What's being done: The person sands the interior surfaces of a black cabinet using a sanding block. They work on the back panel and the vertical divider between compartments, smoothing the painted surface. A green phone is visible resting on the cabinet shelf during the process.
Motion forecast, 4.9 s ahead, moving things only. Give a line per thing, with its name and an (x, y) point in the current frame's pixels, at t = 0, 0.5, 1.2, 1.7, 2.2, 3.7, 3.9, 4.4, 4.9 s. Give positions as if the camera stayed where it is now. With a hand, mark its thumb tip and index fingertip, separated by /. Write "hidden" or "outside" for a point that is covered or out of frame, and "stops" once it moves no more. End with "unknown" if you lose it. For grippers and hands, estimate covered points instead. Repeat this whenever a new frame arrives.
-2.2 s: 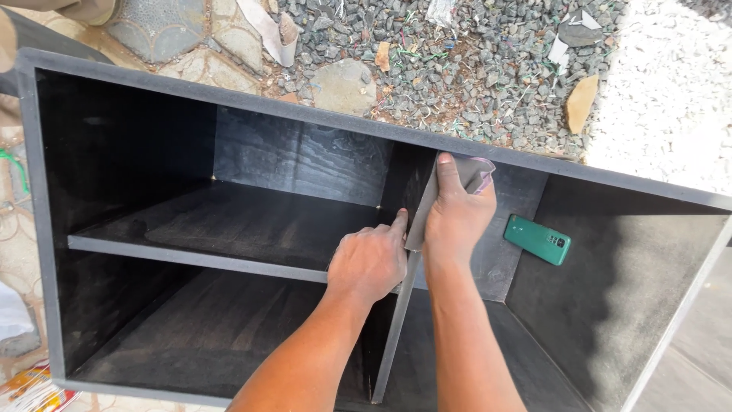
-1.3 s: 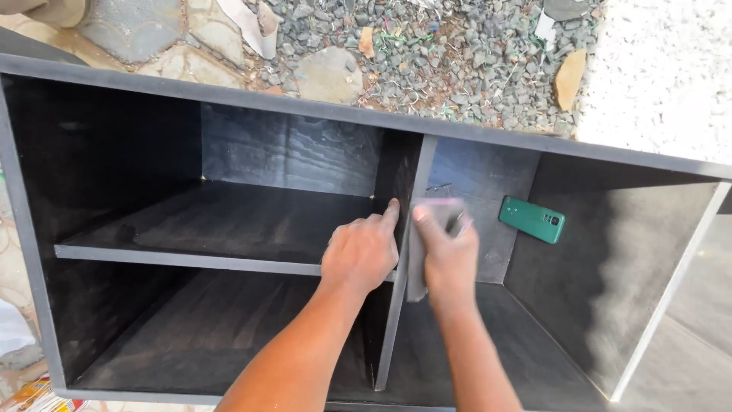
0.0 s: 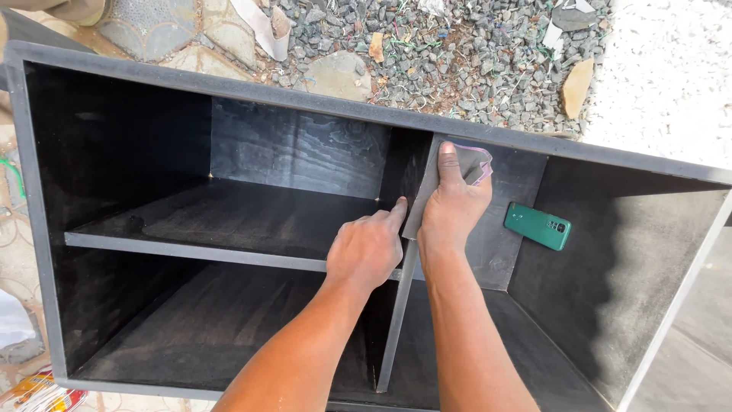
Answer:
folded gray sandpaper: (460, 168) (457, 158) (462, 158) (461, 157) (461, 157) (439, 221) (415, 302) (422, 291) (427, 272)
left hand: (386, 228)/(402, 207) (385, 229)/(401, 207) (386, 226)/(401, 207) (387, 227)/(401, 208) (388, 226)/(401, 209) (386, 227)/(399, 213) (388, 218)/(391, 203) (404, 224)/(395, 229) (403, 225)/(393, 241)
right hand: (449, 143)/(454, 162) (441, 131)/(450, 140) (454, 138)/(455, 147) (447, 133)/(456, 140) (446, 133)/(457, 140) (419, 209)/(425, 221) (403, 292)/(400, 298) (405, 272)/(410, 289) (405, 274)/(422, 279)

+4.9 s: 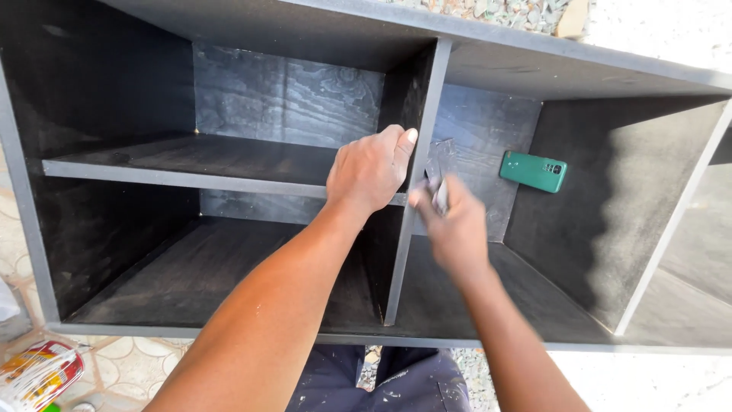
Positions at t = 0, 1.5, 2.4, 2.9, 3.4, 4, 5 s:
folded gray sandpaper: (435, 192) (419, 285) (409, 297) (402, 300) (400, 309) (407, 291) (409, 287)
left hand: (411, 135)/(399, 159) (401, 310)/(386, 278) (369, 289)/(363, 295) (365, 285)/(360, 294) (367, 278)/(356, 291) (369, 279)/(355, 290) (374, 283)/(356, 293)
right hand: (412, 196)/(429, 201) (417, 296)/(432, 292) (399, 305)/(417, 310) (397, 314)/(408, 303) (395, 320)/(408, 312) (393, 306)/(411, 297) (394, 303)/(408, 293)

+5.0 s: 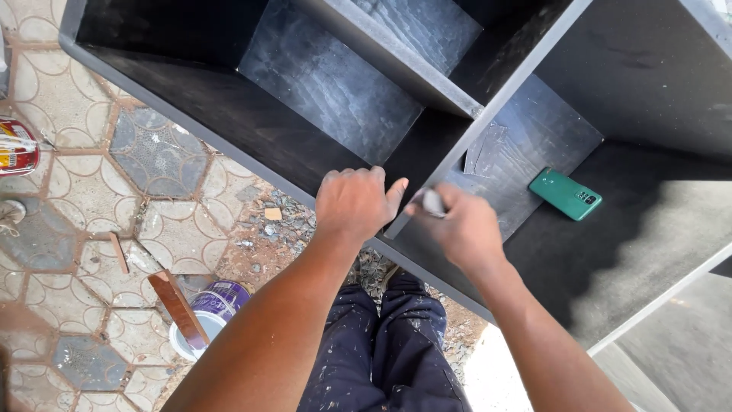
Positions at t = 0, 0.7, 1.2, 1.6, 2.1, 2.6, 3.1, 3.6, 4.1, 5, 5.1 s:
folded gray sandpaper: (431, 203) (409, 227) (444, 198) (407, 227) (405, 237) (422, 216) (465, 164) (445, 178) (424, 217) (475, 178) (433, 200)
right hand: (409, 210)/(426, 210) (390, 234)/(411, 236) (423, 194)/(433, 207) (388, 236)/(410, 237) (390, 236)/(411, 243) (397, 219)/(424, 221) (433, 167)/(463, 175) (410, 182)/(433, 188) (404, 215)/(424, 221) (455, 156)/(469, 170) (414, 203)/(435, 205)

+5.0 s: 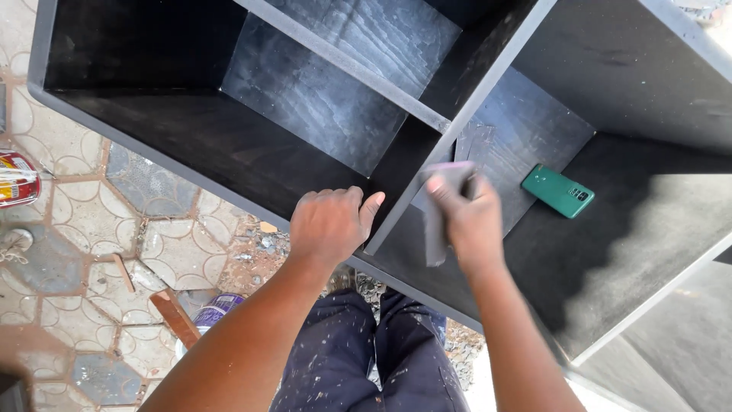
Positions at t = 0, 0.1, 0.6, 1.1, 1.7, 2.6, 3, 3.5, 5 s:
folded gray sandpaper: (447, 195) (410, 217) (447, 173) (403, 227) (449, 175) (435, 188) (475, 188) (477, 128) (418, 209)
left hand: (379, 200)/(352, 207) (379, 202)/(353, 208) (406, 172)/(388, 180) (412, 168)/(392, 172) (414, 172)/(395, 169) (416, 176)/(406, 161) (431, 187)/(417, 164) (420, 170)/(409, 163) (410, 170)/(394, 170)
right hand: (424, 175)/(442, 185) (389, 222)/(413, 221) (418, 169)/(439, 181) (392, 223)/(408, 232) (428, 161)/(438, 178) (420, 188)/(435, 192) (442, 179)/(460, 195) (451, 122)/(473, 106) (406, 215)/(422, 215)

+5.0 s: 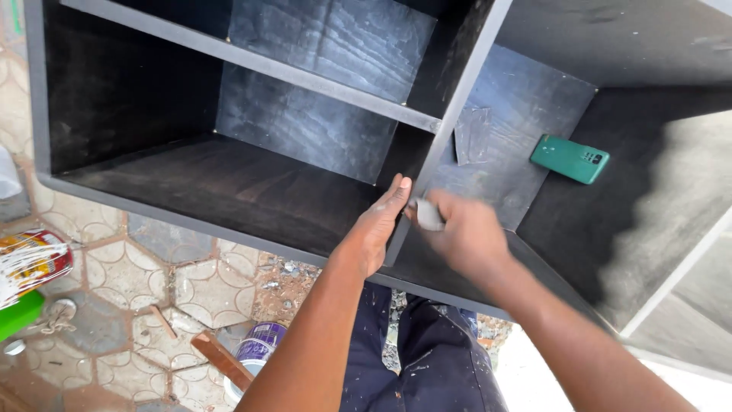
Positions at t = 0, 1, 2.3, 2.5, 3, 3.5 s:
folded gray sandpaper: (426, 214) (430, 195) (459, 153) (417, 222) (482, 113) (438, 203)
left hand: (409, 179)/(394, 178) (417, 182)/(401, 173) (414, 178)/(400, 173) (411, 184)/(404, 166) (405, 179)/(407, 163) (396, 173)/(395, 164)
right hand: (415, 222)/(431, 218) (427, 204)/(433, 198) (439, 150)/(460, 167) (414, 233)/(419, 228) (454, 116)/(484, 138) (414, 216)/(428, 217)

